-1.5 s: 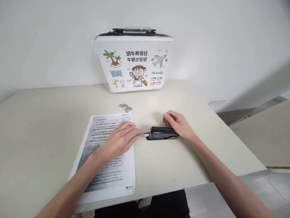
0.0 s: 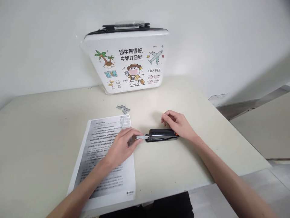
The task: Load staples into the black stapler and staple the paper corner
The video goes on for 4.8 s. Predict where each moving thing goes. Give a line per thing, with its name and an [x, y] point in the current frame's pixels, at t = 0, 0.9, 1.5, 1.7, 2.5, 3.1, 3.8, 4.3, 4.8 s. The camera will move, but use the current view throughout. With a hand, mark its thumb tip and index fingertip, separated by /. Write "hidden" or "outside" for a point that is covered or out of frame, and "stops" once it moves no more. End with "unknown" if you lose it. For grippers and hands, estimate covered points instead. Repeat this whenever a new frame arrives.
black stapler with orange button: [162, 135] [160, 140] [158, 145] [158, 145] [158, 146] [158, 146] [161, 146] [161, 150] [158, 153]
printed paper sheets: [106, 157] [106, 157] [106, 157] [106, 157] [106, 157] [110, 166] [121, 162] [122, 165] [124, 162]
silver staple strip: [141, 137] [141, 145] hidden hidden hidden hidden hidden hidden hidden
left hand: [142, 139]/[143, 137] [141, 149]/[142, 146] [149, 151]/[143, 148] [149, 151]/[144, 147] [127, 148]/[131, 145] [111, 209]/[130, 188] [125, 201]/[149, 184] outside/[149, 182] [152, 165]/[147, 135]
right hand: [162, 114]/[163, 123] [162, 115]/[161, 125] [156, 123]/[156, 132] [160, 121]/[157, 130] [157, 126]/[158, 131] [153, 133]/[154, 136] [154, 135]/[156, 136] [156, 140]/[158, 139] [139, 133]/[140, 133]

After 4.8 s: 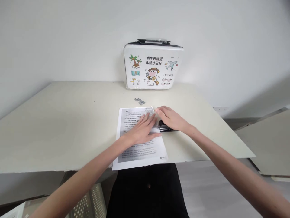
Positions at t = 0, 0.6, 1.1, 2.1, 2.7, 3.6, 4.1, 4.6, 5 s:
black stapler with orange button: [168, 127] [163, 128] [161, 127] [161, 127] [160, 129] [167, 124] [169, 124] [167, 125] [178, 128]
right hand: [156, 110]/[154, 114] [154, 114]/[152, 119] [155, 114]/[152, 116] [154, 114]/[152, 116] [152, 117]/[150, 118] [150, 120]/[148, 117] [149, 120]/[148, 116] [165, 126]/[162, 121] [179, 131]/[180, 126]

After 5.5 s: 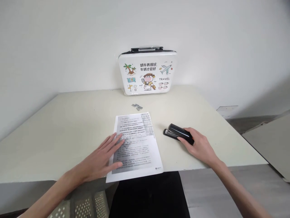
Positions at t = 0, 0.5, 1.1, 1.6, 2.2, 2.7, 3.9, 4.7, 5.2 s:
black stapler with orange button: [179, 134] [186, 126] [192, 122] [153, 118] [139, 118] [139, 119] [138, 115] [139, 116] [123, 111]
printed paper sheets: [134, 144] [170, 130] [197, 117] [193, 122] stops
silver staple strip: hidden hidden hidden hidden hidden [128, 122] [118, 119] [124, 121] [122, 119]
left hand: [120, 164]/[125, 140] [167, 149]/[164, 126] [186, 133]/[188, 117] [124, 112]/[127, 114] [120, 112]/[122, 112] [111, 108]/[113, 109] [116, 112]/[119, 111] [124, 117]/[126, 111] [115, 111]/[121, 114]
right hand: [180, 138]/[182, 133] [189, 130]/[192, 125] [197, 125]/[198, 120] [153, 119]/[153, 114] [146, 111]/[143, 115] [143, 115]/[143, 116] [141, 118]/[141, 115] [138, 119]/[143, 116] [122, 113]/[121, 107]

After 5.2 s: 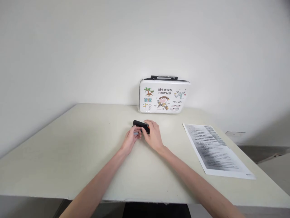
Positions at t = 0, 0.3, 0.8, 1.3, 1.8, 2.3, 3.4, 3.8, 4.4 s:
black stapler with orange button: [142, 126] [140, 125] [144, 122] [144, 122] [144, 122] [144, 122] [143, 123] [154, 125] [197, 158]
printed paper sheets: [212, 148] [212, 148] [212, 148] [212, 148] [202, 152] [161, 165] [144, 162] stops
silver staple strip: [136, 133] hidden hidden hidden [242, 149] stops
left hand: [138, 126]/[141, 129] [140, 125]/[147, 129] [147, 125]/[154, 131] [141, 121]/[147, 124] [152, 128]/[152, 131] [157, 140]/[157, 138] [145, 123]/[142, 119] [156, 126]/[152, 121] [197, 160]/[195, 154]
right hand: [143, 128]/[142, 123] [141, 137]/[140, 134] [219, 136]/[217, 135] [238, 146]/[240, 143] [213, 176]/[207, 158] [160, 192]/[161, 172] [199, 162]/[193, 161] [202, 162]/[195, 161] [216, 156]/[203, 154]

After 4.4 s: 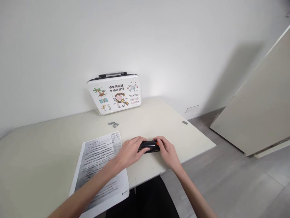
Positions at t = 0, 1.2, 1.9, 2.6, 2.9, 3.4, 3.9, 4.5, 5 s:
silver staple strip: [110, 124] [110, 124] [110, 124] [108, 124] [108, 124] [109, 131] [113, 139] [123, 150] [125, 150]
left hand: [148, 148]/[147, 143] [139, 151]/[137, 150] [121, 145]/[120, 144] [108, 123]/[106, 125] [108, 124]/[111, 125] [111, 128]/[114, 132] [120, 137]/[121, 144] [129, 153]/[133, 152] [131, 153]/[133, 152]
right hand: [158, 139]/[153, 141] [154, 141]/[151, 141] [150, 145]/[149, 145] stops

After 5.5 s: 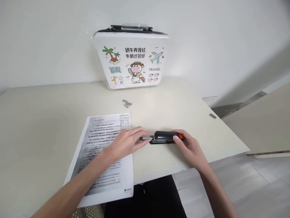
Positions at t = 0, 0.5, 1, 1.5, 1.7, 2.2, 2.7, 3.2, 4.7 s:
black stapler with orange button: [166, 137] [166, 138] [165, 147] [165, 147] [165, 148] [165, 148] [168, 147] [169, 147] [158, 150]
printed paper sheets: [103, 156] [103, 156] [103, 156] [103, 156] [103, 156] [104, 162] [124, 160] [128, 158] [123, 153]
silver staple strip: [146, 138] [145, 139] [150, 149] hidden hidden hidden hidden hidden hidden
left hand: [149, 140]/[149, 138] [143, 144]/[144, 139] [149, 152]/[145, 150] [154, 147]/[147, 147] [148, 149]/[141, 147] [100, 196]/[113, 172] [115, 195]/[147, 179] [117, 196]/[152, 180] [155, 160]/[153, 137]
right hand: [174, 136]/[170, 134] [172, 139]/[170, 134] [168, 150]/[168, 144] [167, 153]/[166, 143] [166, 152]/[167, 144] [167, 152]/[167, 144] [168, 152]/[168, 144] [169, 153]/[169, 145] [157, 138]/[155, 143]

